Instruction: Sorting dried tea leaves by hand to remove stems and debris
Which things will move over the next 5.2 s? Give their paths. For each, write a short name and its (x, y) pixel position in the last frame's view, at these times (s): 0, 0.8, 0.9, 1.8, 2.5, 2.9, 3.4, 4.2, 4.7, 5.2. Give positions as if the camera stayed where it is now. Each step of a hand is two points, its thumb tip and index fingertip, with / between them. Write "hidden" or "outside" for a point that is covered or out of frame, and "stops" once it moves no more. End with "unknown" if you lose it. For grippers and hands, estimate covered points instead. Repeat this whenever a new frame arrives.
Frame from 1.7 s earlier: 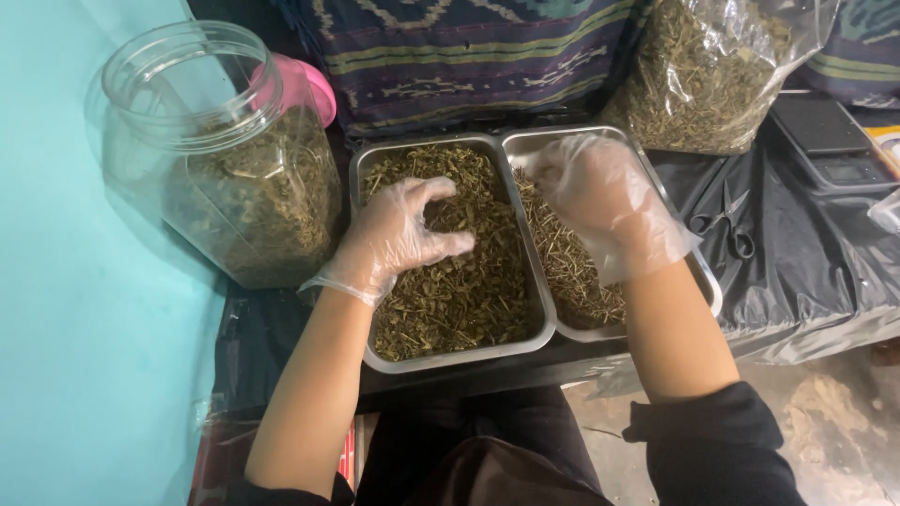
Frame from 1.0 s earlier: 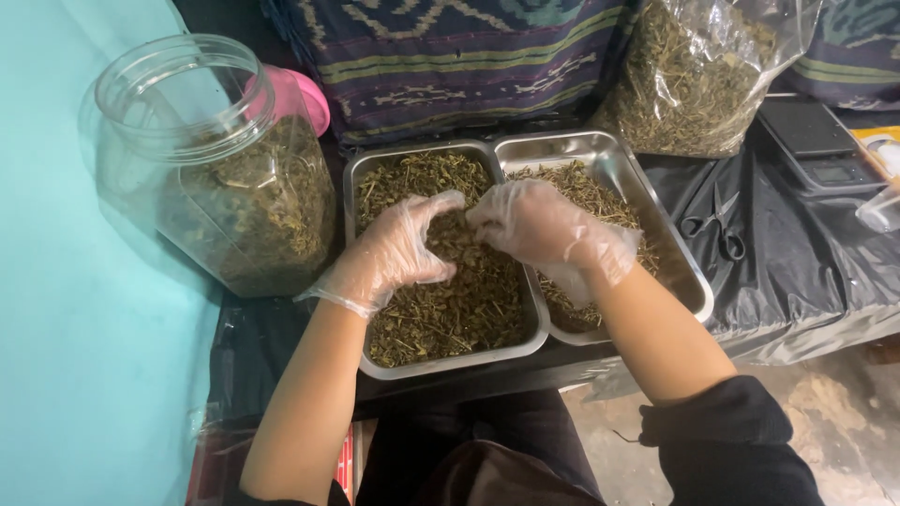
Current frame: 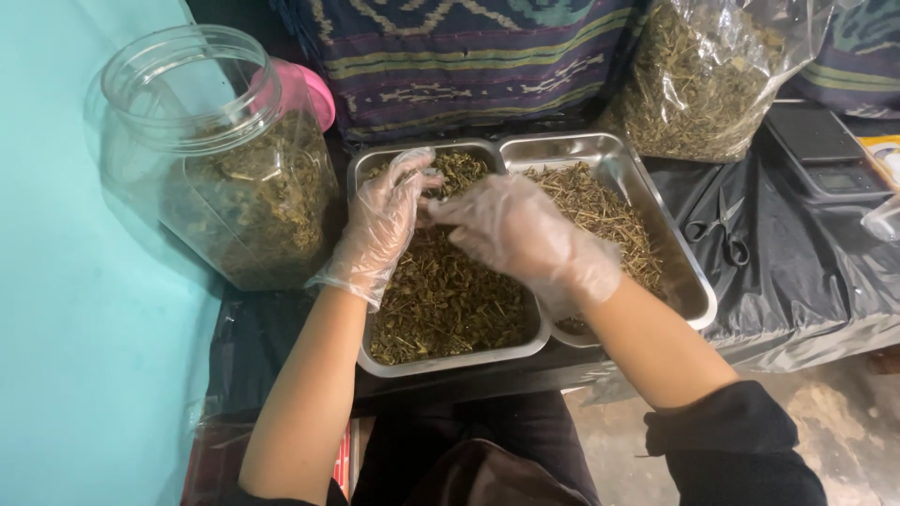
right hand: (446, 238)/(439, 214) (462, 218)/(447, 223) (473, 227)/(450, 224) (432, 277)/(434, 265) (575, 205)/(563, 186) (482, 233)/(462, 230) (478, 231)/(467, 227) (499, 223)/(487, 225) (487, 237)/(485, 229) (538, 187)/(511, 190)

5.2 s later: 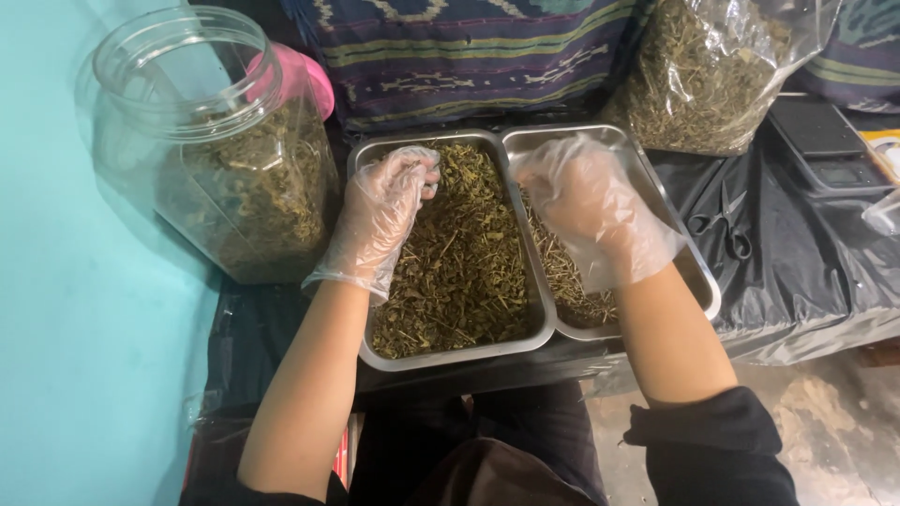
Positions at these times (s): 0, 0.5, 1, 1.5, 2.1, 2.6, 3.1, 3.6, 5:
left hand: (427, 167)/(432, 153) (423, 165)/(432, 154) (466, 252)/(446, 190) (458, 277)/(468, 169) (432, 223)/(450, 197) (426, 179)/(439, 177) (424, 173)/(450, 179) (437, 185)/(449, 189) (423, 177)/(427, 189)
right hand: (546, 179)/(518, 183) (458, 242)/(452, 237) (542, 191)/(550, 176) (490, 225)/(472, 201) (491, 203)/(479, 199) (496, 181)/(486, 196) (493, 206)/(489, 211) (480, 204)/(464, 208) (442, 223)/(453, 226)

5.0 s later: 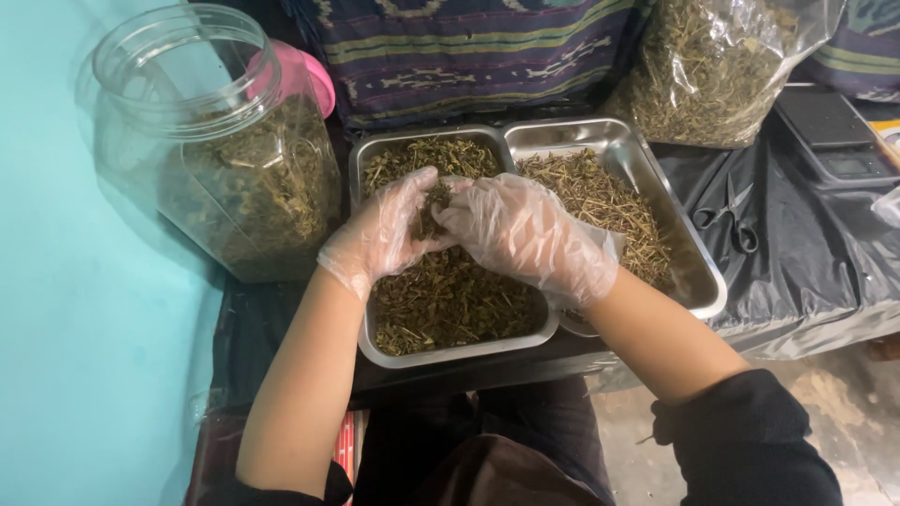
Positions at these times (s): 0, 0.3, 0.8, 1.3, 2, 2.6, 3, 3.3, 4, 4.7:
left hand: (428, 172)/(431, 184) (428, 165)/(435, 182) (430, 166)/(447, 182) (421, 169)/(447, 183) (438, 161)/(468, 183) (431, 159)/(444, 178) (433, 163)/(468, 176) (435, 187)/(448, 179) (425, 167)/(468, 191) (444, 154)/(484, 188)
right hand: (448, 218)/(458, 221) (440, 243)/(450, 236) (468, 194)/(468, 211) (463, 216)/(462, 205) (444, 215)/(446, 204) (468, 192)/(453, 194) (511, 163)/(492, 156) (527, 159)/(514, 162) (465, 198)/(459, 188) (458, 217)/(453, 222)

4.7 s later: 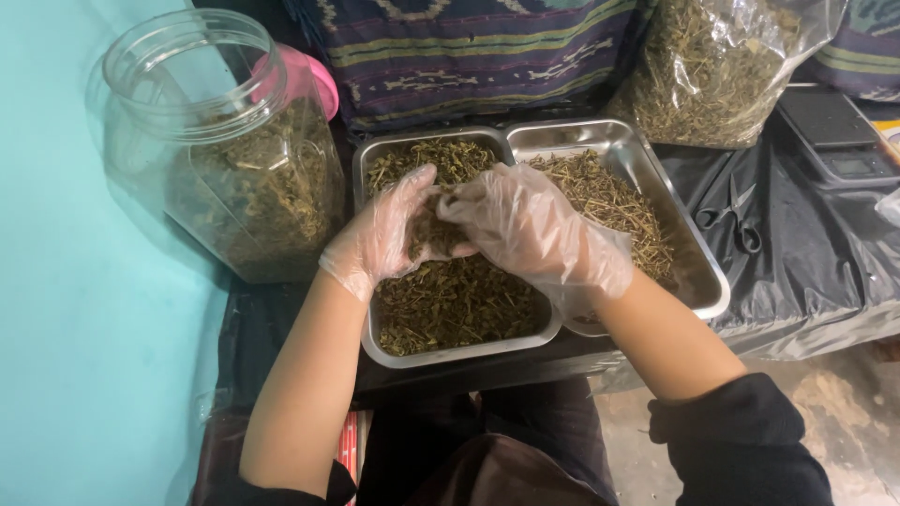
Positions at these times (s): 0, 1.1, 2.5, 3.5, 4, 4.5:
left hand: (447, 156)/(487, 189) (437, 160)/(464, 190) (424, 166)/(464, 199) (434, 163)/(486, 195) (434, 164)/(452, 193) (440, 164)/(463, 195)
right hand: (461, 218)/(456, 223) (443, 212)/(457, 210) (477, 219)/(467, 209) (519, 170)/(500, 176) (452, 230)/(443, 225) (449, 235)/(451, 225)

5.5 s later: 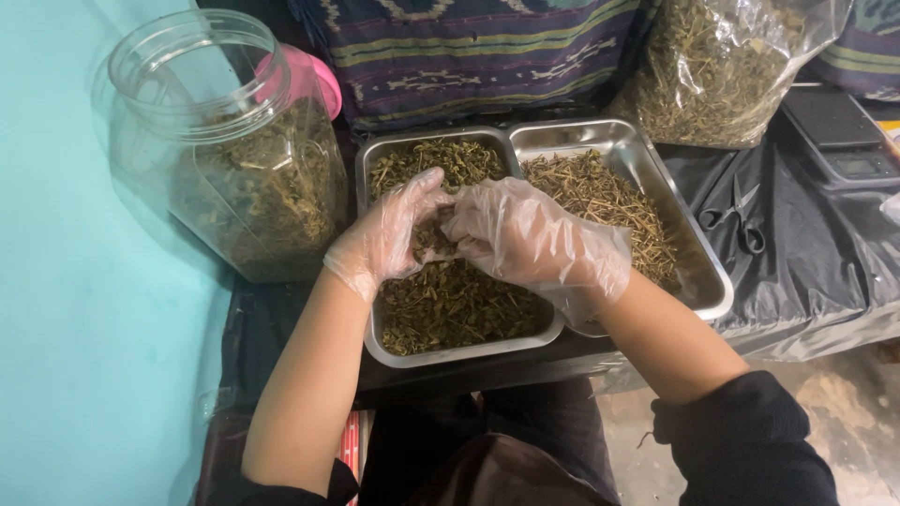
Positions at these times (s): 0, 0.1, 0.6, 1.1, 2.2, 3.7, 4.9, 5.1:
handful of dried tea leaves: (430, 235) (433, 235) (438, 230) (438, 232) (440, 225) (452, 274) (444, 278) (449, 282)
left hand: (441, 163)/(450, 183) (440, 158)/(457, 189) (449, 159)/(477, 195) (430, 162)/(461, 193) (442, 166)/(480, 198) (423, 242)/(462, 224) (421, 245)/(460, 231) (427, 249)/(467, 234)
right hand: (448, 246)/(459, 236) (451, 240)/(461, 239) (470, 208)/(461, 214) (480, 212)/(465, 227) (477, 207)/(467, 219) (496, 246)/(480, 240) (467, 290)/(479, 276) (469, 277)/(480, 274)

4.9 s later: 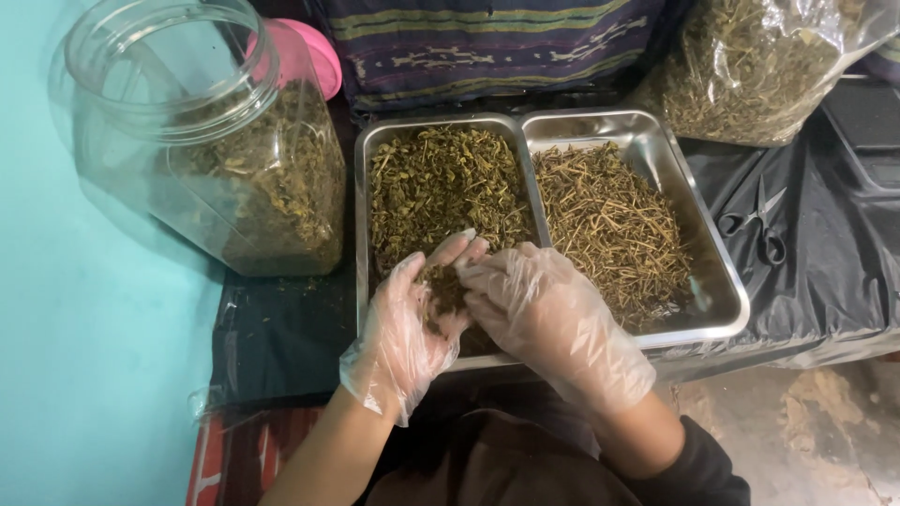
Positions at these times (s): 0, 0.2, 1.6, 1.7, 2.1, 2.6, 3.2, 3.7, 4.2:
left hand: (421, 253)/(463, 237) (427, 258)/(471, 240) (416, 256)/(451, 236) (417, 258)/(450, 237) (420, 257)/(453, 237) (422, 257)/(454, 238) (430, 261)/(466, 244) (438, 266)/(475, 245) (445, 271)/(482, 251)
right hand: (468, 304)/(482, 288) (471, 291)/(483, 287) (526, 277)/(527, 272) (534, 279)/(529, 280) (540, 256)/(525, 261) (613, 232)/(605, 212) (489, 302)/(499, 291) (517, 292)/(512, 287) (485, 299)/(482, 281)

